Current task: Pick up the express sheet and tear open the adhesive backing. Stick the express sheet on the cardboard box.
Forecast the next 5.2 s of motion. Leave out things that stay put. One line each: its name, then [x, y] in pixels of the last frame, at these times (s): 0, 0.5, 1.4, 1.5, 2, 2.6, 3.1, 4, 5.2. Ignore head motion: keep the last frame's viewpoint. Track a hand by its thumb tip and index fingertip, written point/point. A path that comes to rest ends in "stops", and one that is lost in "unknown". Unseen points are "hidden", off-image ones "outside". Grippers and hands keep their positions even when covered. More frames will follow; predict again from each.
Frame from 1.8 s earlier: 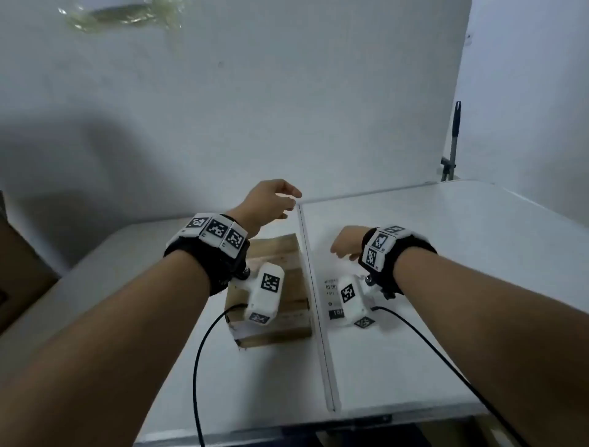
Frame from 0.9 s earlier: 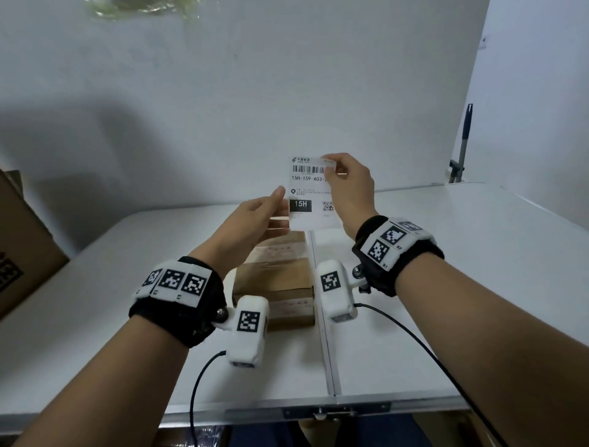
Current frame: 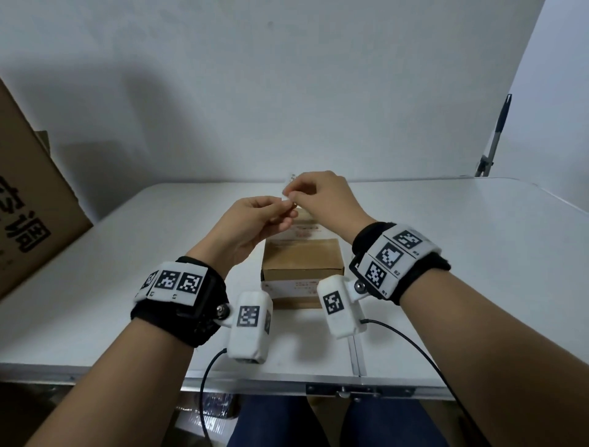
white printed express sheet: [294, 192] [291, 201] [305, 209] [305, 206] [299, 195] [297, 193] [308, 198] [310, 177] [313, 197]
translucent white backing paper: hidden hidden hidden hidden hidden [293, 195] [309, 201] [308, 189] [254, 207]
left hand: [290, 203]/[295, 209] [288, 207]/[298, 209] [292, 210]/[299, 217] [287, 209]/[296, 215] [301, 197]/[291, 205] [290, 197]/[282, 184] [295, 203]/[300, 194] [310, 201]/[312, 188] [221, 220]/[228, 204]
right hand: [292, 193]/[283, 194] [296, 197]/[291, 196] [306, 190]/[304, 199] [311, 187]/[307, 195] [311, 183]/[305, 189] [303, 186]/[299, 198] [316, 196]/[319, 194] [318, 168]/[316, 185] [340, 190]/[339, 193]

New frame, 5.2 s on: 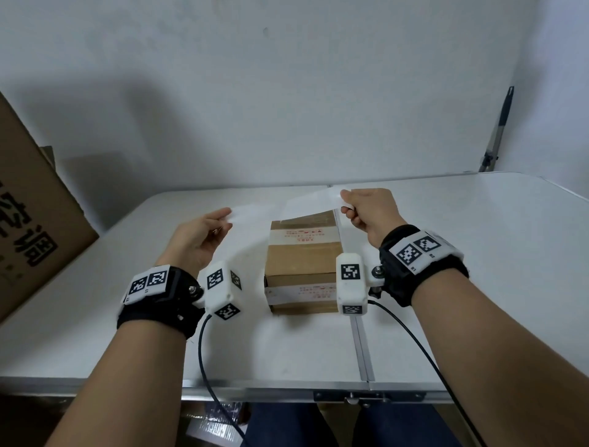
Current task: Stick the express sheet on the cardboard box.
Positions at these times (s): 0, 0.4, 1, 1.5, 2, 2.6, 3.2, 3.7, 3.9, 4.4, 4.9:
white printed express sheet: [315, 200] [325, 189] [303, 192] [304, 193] [310, 192] [320, 212] [310, 228] [309, 230] [309, 231] [311, 235] [312, 237]
translucent white backing paper: [255, 213] [237, 236] [245, 239] [245, 239] [245, 239] [245, 239] [245, 239] [245, 239] [245, 239] hidden hidden
left hand: [224, 227]/[230, 211] [222, 249]/[230, 241] [306, 187]/[323, 140] [299, 191]/[312, 175] [306, 191]/[310, 183] [309, 234]/[314, 225] [304, 241]/[310, 233] [299, 246]/[308, 241] [299, 247]/[308, 241] [307, 219]/[307, 248] [312, 250]/[314, 244]
right hand: [341, 192]/[341, 195] [345, 178]/[339, 181] [310, 170]/[308, 183] [316, 157]/[313, 187] [324, 202]/[317, 188] [332, 199]/[328, 196] [322, 205]/[318, 212] [319, 209]/[317, 213] [319, 210]/[317, 214] [320, 213]/[317, 212] [321, 214]/[318, 204]

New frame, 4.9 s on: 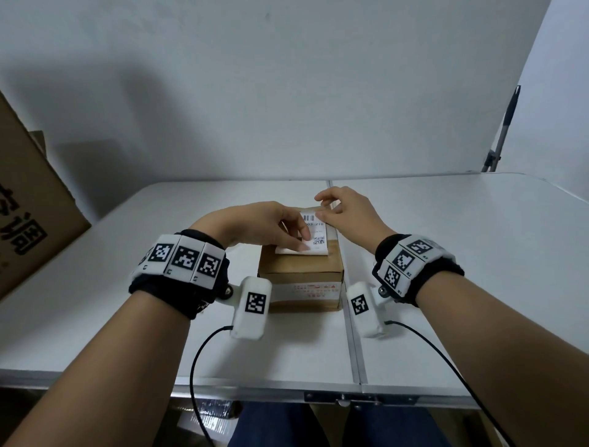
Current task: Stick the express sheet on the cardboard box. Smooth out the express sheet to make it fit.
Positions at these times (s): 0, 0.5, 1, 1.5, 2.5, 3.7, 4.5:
left hand: [308, 247]/[310, 241] [306, 239]/[305, 227] [293, 241]/[290, 209] [294, 240]/[287, 215] [308, 232]/[323, 229] [271, 230]/[284, 216] [276, 224]/[286, 209]
right hand: [318, 211]/[316, 200] [323, 230]/[305, 235] [309, 227]/[299, 221] [314, 224]/[304, 214] [323, 228]/[317, 211] [324, 230]/[318, 213] [310, 241]/[300, 222]

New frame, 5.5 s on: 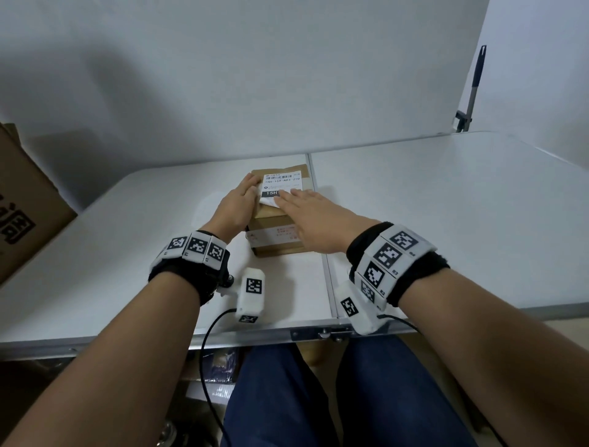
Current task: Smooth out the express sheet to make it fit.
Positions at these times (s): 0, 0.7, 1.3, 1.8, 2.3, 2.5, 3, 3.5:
right hand: [294, 226]/[278, 193] [279, 223]/[284, 181] [270, 235]/[265, 184] [273, 230]/[253, 195] [290, 235]/[273, 201] [304, 232]/[287, 200] [314, 221]/[298, 203] [291, 195]/[292, 187]

